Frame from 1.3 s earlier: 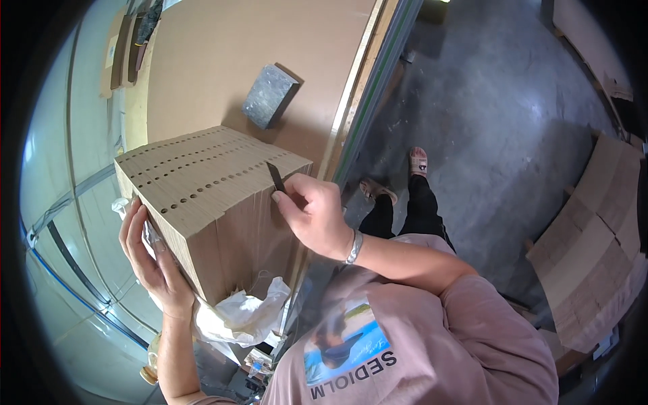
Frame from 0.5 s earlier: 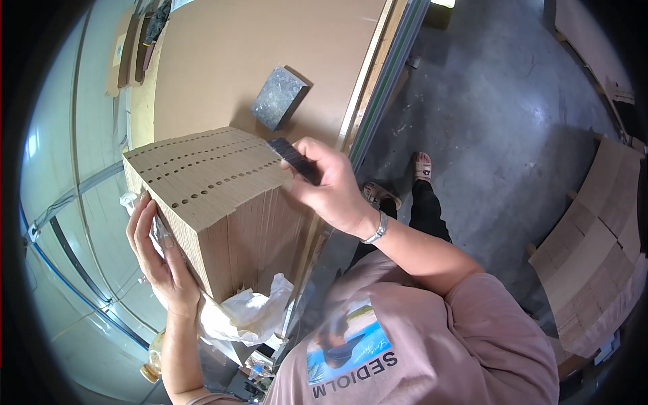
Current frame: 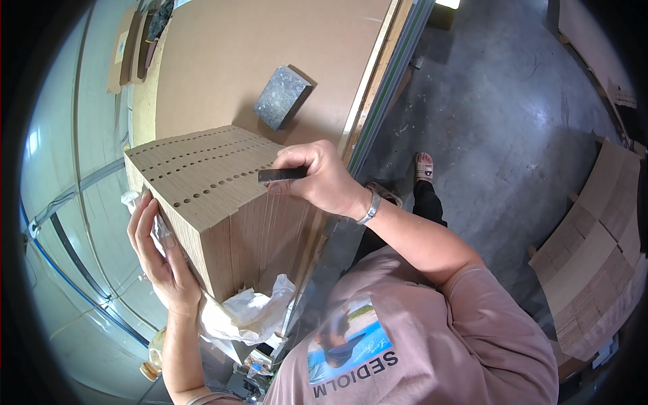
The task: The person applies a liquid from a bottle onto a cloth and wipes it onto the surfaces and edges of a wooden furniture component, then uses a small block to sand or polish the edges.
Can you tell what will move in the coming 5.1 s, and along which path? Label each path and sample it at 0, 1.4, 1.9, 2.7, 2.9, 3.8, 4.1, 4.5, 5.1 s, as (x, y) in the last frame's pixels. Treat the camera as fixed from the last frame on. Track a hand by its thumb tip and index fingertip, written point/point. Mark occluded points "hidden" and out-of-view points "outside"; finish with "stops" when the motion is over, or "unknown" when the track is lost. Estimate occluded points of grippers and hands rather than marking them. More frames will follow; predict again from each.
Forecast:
thin dark metal scraper blade: (281, 175) (289, 186) (284, 183) (284, 187) (288, 185) (287, 182) (273, 194) (284, 180) (287, 185)
right hand: (269, 195)/(276, 182) (287, 201)/(288, 200) (283, 197)/(288, 199) (283, 203)/(292, 209) (284, 205)/(290, 208) (288, 192)/(295, 197) (283, 199)/(291, 204) (283, 196)/(294, 201) (286, 196)/(296, 203)

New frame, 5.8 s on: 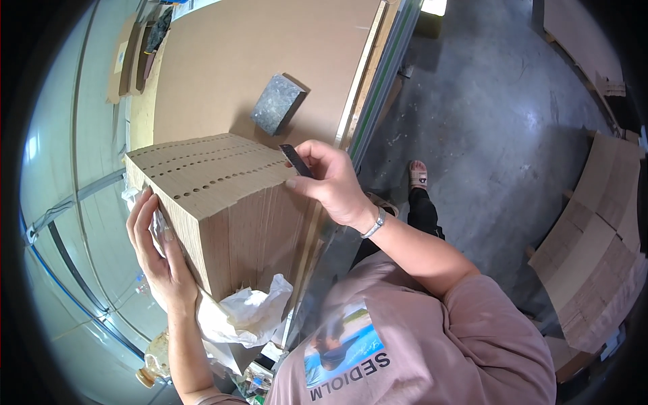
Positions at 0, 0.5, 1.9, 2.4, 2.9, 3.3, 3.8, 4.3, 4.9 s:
thin dark metal scraper blade: (297, 162) (288, 162) (284, 182) (284, 183) (286, 181) (263, 184) (254, 194) (301, 104) (251, 54)
gray speckled sanding block: (279, 104) (279, 104) (279, 104) (279, 104) (279, 104) (279, 104) (279, 104) (277, 101) (249, 55)
left hand: (165, 232)/(154, 197) (166, 233)/(154, 198) (165, 232)/(153, 195) (165, 230)/(155, 195) (164, 231)/(154, 195) (165, 232)/(154, 197) (168, 231)/(156, 198) (174, 233)/(162, 200) (175, 254)/(156, 227)
right hand: (285, 181)/(290, 167) (270, 193)/(267, 181) (275, 188)/(256, 181) (279, 191)/(257, 180) (277, 186)/(261, 183) (253, 208)/(239, 184) (245, 205)/(237, 202) (292, 118)/(284, 109) (251, 64)/(244, 54)

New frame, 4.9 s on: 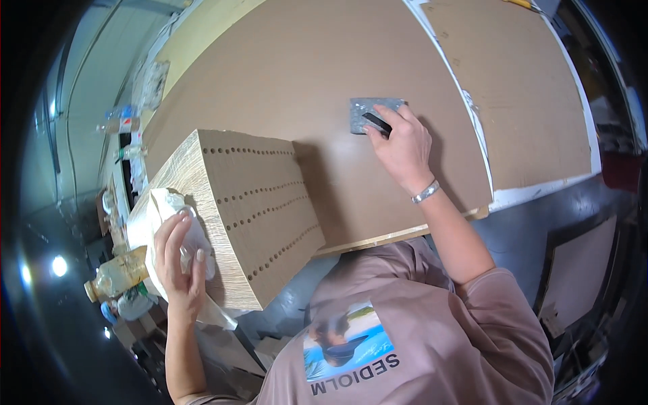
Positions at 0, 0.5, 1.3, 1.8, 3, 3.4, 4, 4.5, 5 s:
thin dark metal scraper blade: (378, 123) (247, 139) (240, 137) (234, 132) (274, 117) (268, 131) (261, 134) (260, 155) (256, 155)
left hand: (196, 255)/(190, 222) (195, 260)/(190, 227) (201, 269)/(192, 237) (200, 269)/(191, 237) (199, 272)/(189, 241) stops
right hand: (368, 132)/(374, 112) (236, 152)/(230, 140) (229, 154)/(218, 145) (221, 152)/(209, 142) (261, 133)/(261, 138) (252, 145)/(251, 139) (246, 142)/(246, 146) (263, 155)/(261, 155) (259, 156)/(261, 151)

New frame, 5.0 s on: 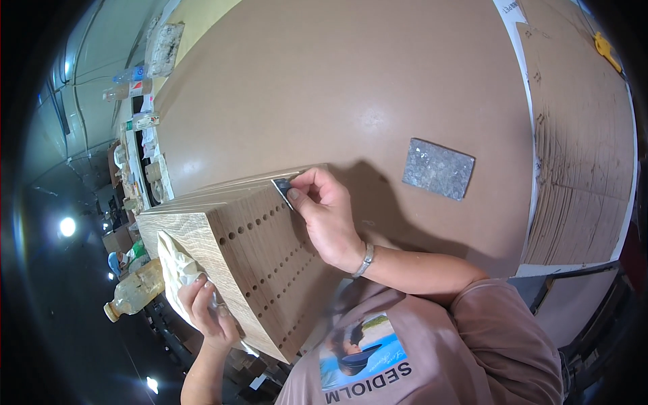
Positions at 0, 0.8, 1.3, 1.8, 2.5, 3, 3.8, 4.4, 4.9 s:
thin dark metal scraper blade: (283, 191) (266, 205) (283, 187) (259, 193) (299, 170) (271, 194) (268, 195) (269, 196) (263, 192)
right hand: (288, 192)/(290, 187) (278, 206)/(282, 201) (285, 200)/(289, 195) (269, 199)/(274, 197) (294, 178)/(298, 180) (277, 202)/(280, 202) (272, 202)/(277, 203) (269, 206)/(277, 206) (263, 205)/(269, 207)

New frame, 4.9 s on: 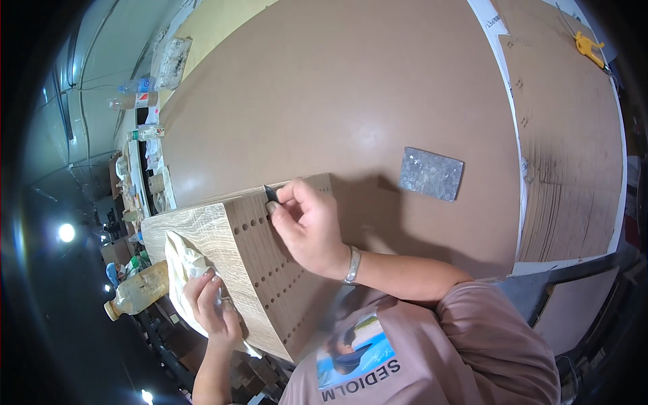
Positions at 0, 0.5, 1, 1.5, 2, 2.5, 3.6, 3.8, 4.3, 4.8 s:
thin dark metal scraper blade: (271, 194) (325, 174) (305, 183) (307, 184) (327, 171) (315, 175) (318, 174) (316, 175) (312, 179) (298, 175)
left hand: (226, 303)/(216, 280) (223, 306)/(212, 284) (220, 306)/(209, 285) (219, 306)/(209, 284) (218, 307)/(208, 285) (219, 308)/(209, 285) (333, 310)/(323, 297) (332, 309)/(320, 296) (332, 308)/(313, 294) (329, 311)/(312, 297)
right hand: (271, 206)/(277, 207) (324, 177)/(328, 180) (310, 187)/(314, 187) (309, 189)/(313, 190) (311, 180)/(312, 171) (304, 192)/(298, 183) (303, 192)/(299, 183) (301, 193)/(302, 186) (297, 195)/(287, 182) (284, 192)/(279, 188)

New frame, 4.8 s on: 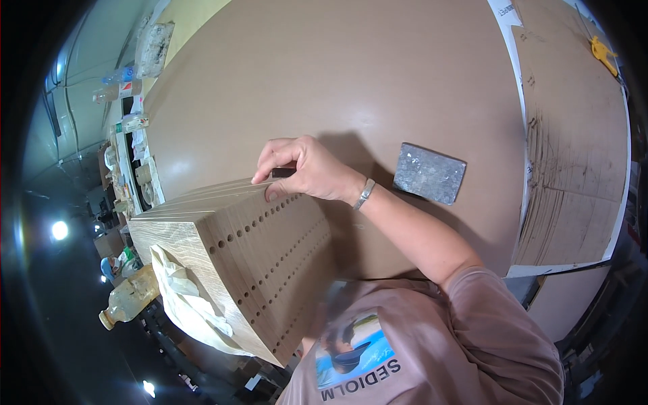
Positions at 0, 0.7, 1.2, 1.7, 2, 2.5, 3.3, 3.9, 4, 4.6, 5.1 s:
thin dark metal scraper blade: (283, 172) (276, 175) (290, 188) (304, 202) (269, 195) (261, 201) (259, 204) (265, 199) (266, 197) (296, 162) (299, 137)
left hand: (320, 306)/(303, 291) (321, 306)/(309, 291) (271, 401)/(270, 374) (211, 306)/(194, 280) (212, 309)/(192, 283) (212, 311)/(191, 285) (212, 309)/(193, 283) (211, 308)/(193, 282) (213, 308)/(194, 282) (210, 307)/(193, 283) (219, 301)/(202, 282)
right hand: (269, 192)/(263, 188) (255, 188)/(251, 192) (328, 157)/(312, 168) (307, 184)/(289, 182) (274, 200)/(272, 196) (266, 211)/(272, 204) (263, 212)/(273, 213) (267, 208)/(274, 211) (268, 206)/(275, 209) (273, 185)/(271, 165) (268, 155)/(276, 158)

